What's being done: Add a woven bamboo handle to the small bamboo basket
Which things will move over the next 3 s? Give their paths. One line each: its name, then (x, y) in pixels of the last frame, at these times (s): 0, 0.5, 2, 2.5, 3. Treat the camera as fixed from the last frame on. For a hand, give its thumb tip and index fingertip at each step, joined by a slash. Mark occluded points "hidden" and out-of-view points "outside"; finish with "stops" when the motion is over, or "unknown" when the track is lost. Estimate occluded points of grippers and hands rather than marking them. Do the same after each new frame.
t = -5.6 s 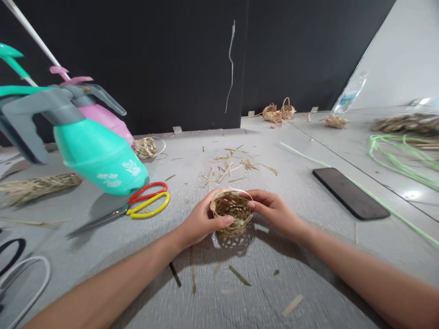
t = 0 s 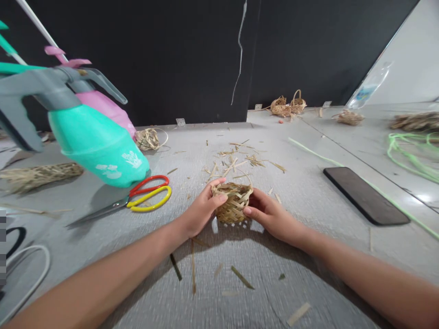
small woven bamboo basket: (232, 203) (233, 203) (199, 167) (212, 182) (193, 178)
scissors with red and yellow handles: (127, 202) (127, 202) (120, 203) (158, 201) hidden
left hand: (228, 195)/(227, 181) (228, 193)/(226, 179) (194, 179)/(184, 145) (196, 193)/(202, 153) (169, 164)/(202, 164)
right hand: (242, 210)/(235, 196) (241, 209)/(234, 199) (140, 195)/(134, 182) (197, 211)/(186, 200) unknown

